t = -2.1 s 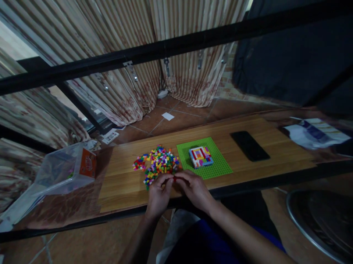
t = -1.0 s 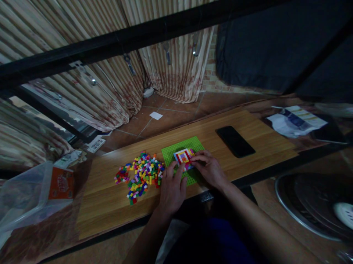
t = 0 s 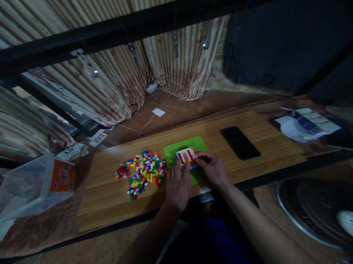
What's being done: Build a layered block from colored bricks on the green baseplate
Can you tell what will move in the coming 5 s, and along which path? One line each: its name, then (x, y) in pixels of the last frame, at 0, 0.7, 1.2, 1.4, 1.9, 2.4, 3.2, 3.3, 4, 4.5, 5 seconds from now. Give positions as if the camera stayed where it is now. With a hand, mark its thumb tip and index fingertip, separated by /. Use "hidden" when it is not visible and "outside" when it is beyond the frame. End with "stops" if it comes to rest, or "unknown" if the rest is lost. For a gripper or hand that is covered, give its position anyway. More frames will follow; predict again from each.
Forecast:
left hand: (187, 176)/(188, 163) (154, 188)/(144, 173) (133, 189)/(123, 179) (137, 184)/(127, 175) (140, 181)/(131, 173) (140, 181)/(132, 173) (140, 182)/(133, 173) (140, 181)/(132, 173) (141, 181)/(134, 173) (140, 184)/(133, 175) (136, 187)/(135, 175)
right hand: (195, 158)/(194, 156) (211, 170)/(209, 168) (172, 185)/(166, 185) (168, 176)/(166, 177) (168, 178)/(165, 180) (203, 161)/(203, 160) (200, 160)/(200, 160) (203, 157)/(201, 159) (195, 157)/(197, 159) (201, 160)/(200, 162) (151, 179)/(148, 176)

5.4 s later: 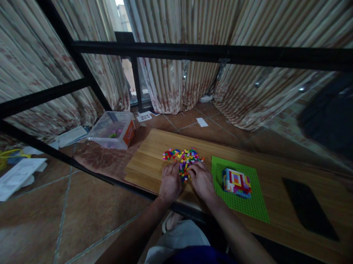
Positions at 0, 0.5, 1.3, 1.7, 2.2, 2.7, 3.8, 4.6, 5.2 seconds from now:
yellow brick: hidden (226, 188) (246, 196) (261, 199) (253, 189) (253, 186) hidden hidden hidden
right hand: (190, 170)/(186, 171) (229, 191)/(225, 186) (252, 199)/(248, 194) (265, 202)/(262, 198) (255, 190)/(251, 189) (253, 188)/(252, 188) (261, 196)/(260, 195) (187, 167)/(184, 165) (204, 172)/(202, 171)

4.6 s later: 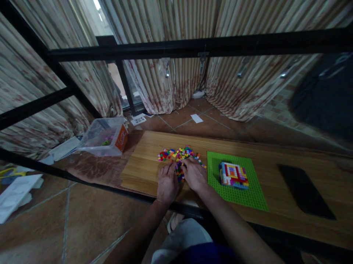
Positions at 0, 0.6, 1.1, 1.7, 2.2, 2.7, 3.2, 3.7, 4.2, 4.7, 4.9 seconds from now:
yellow brick: hidden (197, 176) (208, 179) (222, 183) (248, 185) (248, 181) (247, 182) (250, 185) stops
blue brick: hidden hidden (209, 178) (202, 176) (206, 175) (212, 177) (229, 186) (240, 203) (249, 212) (212, 192) (214, 191)
left hand: (175, 173)/(177, 163) (178, 174)/(178, 163) (198, 178)/(199, 172) (190, 173)/(189, 170) (193, 176)/(188, 171) (198, 177)/(193, 172) (207, 183)/(202, 177) (216, 191)/(210, 184) (223, 201)/(214, 196) (199, 186)/(193, 182) (199, 185)/(196, 184)
right hand: (183, 166)/(180, 164) (198, 169)/(197, 168) (200, 178)/(198, 175) (221, 186)/(220, 183) (248, 184)/(248, 185) (244, 180)/(246, 182) (243, 180)/(245, 182) (240, 194)/(235, 190) (220, 197)/(214, 197) (205, 184)/(199, 179) (203, 187)/(195, 180)

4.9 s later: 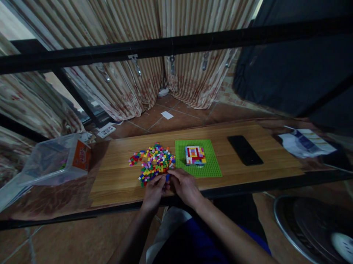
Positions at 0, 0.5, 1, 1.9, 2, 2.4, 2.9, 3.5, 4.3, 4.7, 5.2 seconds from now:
blue brick: (168, 177) (181, 172) (188, 158) (190, 154) (190, 155) (187, 161) (184, 168) (184, 168) (184, 168) hidden hidden
left hand: (168, 176)/(168, 176) (171, 173)/(173, 175) (163, 173)/(170, 162) (186, 171)/(190, 160) (187, 171)/(190, 160) (187, 170)/(191, 160) (165, 172)/(164, 160) (152, 165)/(149, 162) (149, 171)/(149, 167) (148, 168)/(151, 166) (164, 173)/(167, 173)
right hand: (173, 177)/(165, 173) (187, 174)/(183, 174) (194, 161)/(191, 160) (196, 161)/(191, 158) (197, 163)/(190, 159) (199, 166)/(191, 160) (202, 168)/(193, 162) (211, 168)/(204, 167) (206, 179)/(201, 176) (207, 183)/(201, 180) (193, 183)/(188, 178)

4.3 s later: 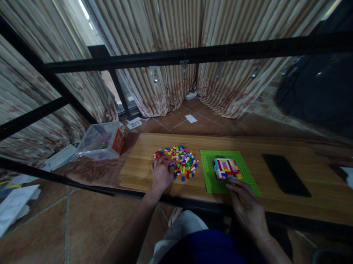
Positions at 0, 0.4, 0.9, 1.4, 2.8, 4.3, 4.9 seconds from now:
purple brick: hidden hidden (191, 173) (212, 197) (229, 176) hidden hidden
left hand: (171, 168)/(172, 163) (171, 164)/(173, 163) (188, 173)/(191, 174) (209, 197)/(210, 198) (182, 179)/(181, 177) stops
right hand: (233, 192)/(227, 187) (233, 197)/(226, 191) (218, 191)/(213, 185) (214, 199)/(212, 199) (230, 177)/(230, 175) (234, 169)/(241, 163) (231, 169)/(234, 162)

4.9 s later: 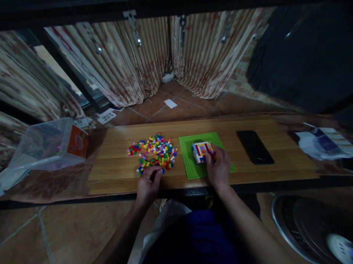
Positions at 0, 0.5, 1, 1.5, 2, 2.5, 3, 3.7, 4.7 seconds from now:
blue brick: (163, 171) (163, 171) (162, 171) (186, 172) (208, 161) (205, 160) (203, 159) stops
right hand: (208, 153)/(211, 146) (213, 155)/(214, 147) (164, 175)/(161, 170) (185, 176)/(184, 172) (212, 165)/(210, 159) (209, 165)/(207, 158) (204, 162)/(204, 159) (203, 158)/(208, 157) (205, 157)/(207, 157)

